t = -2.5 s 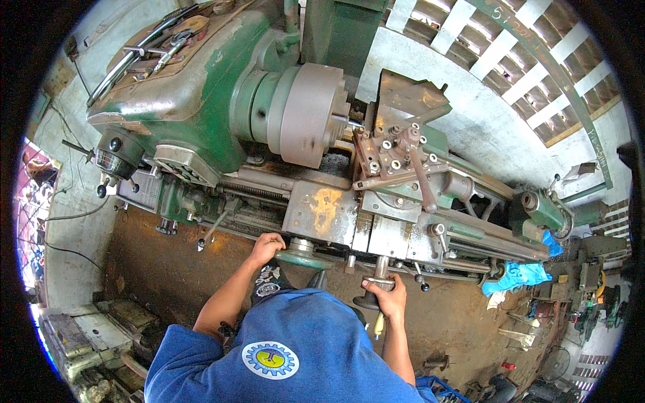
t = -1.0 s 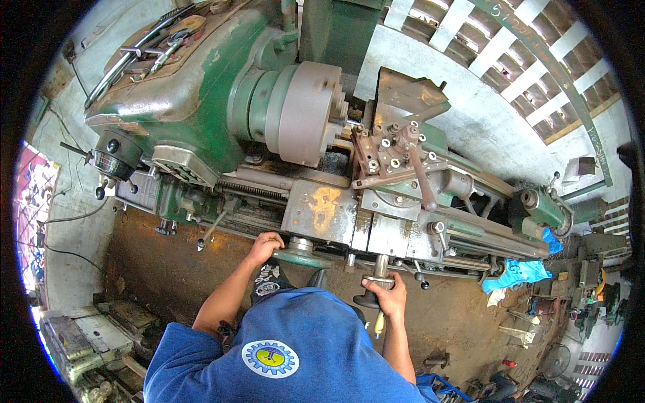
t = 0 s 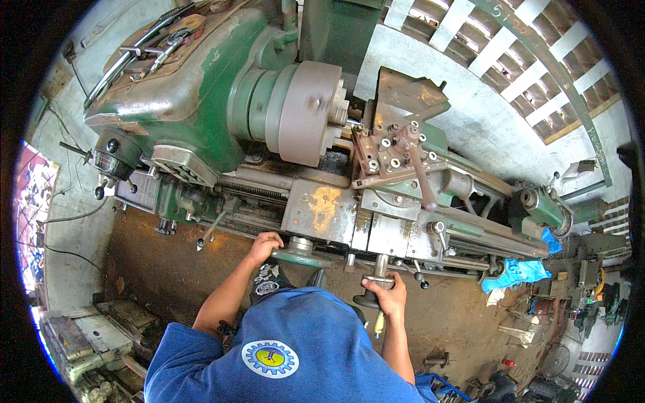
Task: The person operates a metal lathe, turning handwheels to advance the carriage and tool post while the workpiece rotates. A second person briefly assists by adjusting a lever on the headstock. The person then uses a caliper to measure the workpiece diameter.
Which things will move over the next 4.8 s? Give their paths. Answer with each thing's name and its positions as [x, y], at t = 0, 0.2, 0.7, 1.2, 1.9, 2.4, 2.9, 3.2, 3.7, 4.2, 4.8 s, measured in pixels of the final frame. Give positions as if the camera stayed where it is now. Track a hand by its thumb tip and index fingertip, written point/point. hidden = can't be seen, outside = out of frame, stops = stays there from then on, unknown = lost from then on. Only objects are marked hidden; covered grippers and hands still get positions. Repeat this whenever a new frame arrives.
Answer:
left hand: [277, 246]/[281, 247] [277, 246]/[281, 247] [277, 246]/[281, 247] [276, 246]/[280, 247] [276, 246]/[280, 247] [276, 246]/[280, 247] [276, 243]/[277, 243] [296, 249]/[284, 250] stops

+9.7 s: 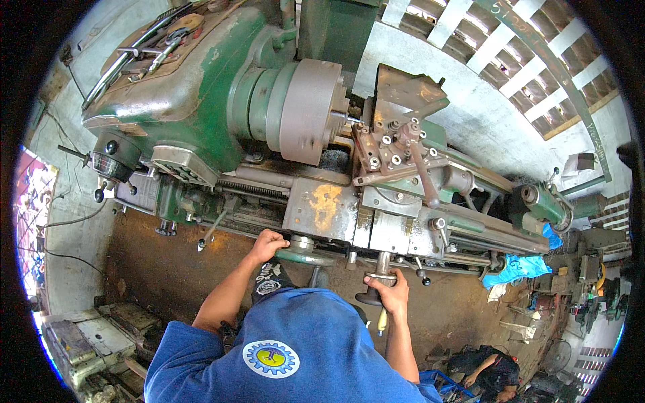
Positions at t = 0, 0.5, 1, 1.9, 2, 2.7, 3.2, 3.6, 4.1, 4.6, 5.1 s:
left hand: [287, 244]/[276, 249] [287, 243]/[275, 249] [286, 243]/[275, 249] [285, 244]/[272, 248] [285, 244]/[272, 248] [284, 244]/[270, 246] [284, 244]/[270, 247] [284, 243]/[272, 247] [299, 251]/[286, 251] stops

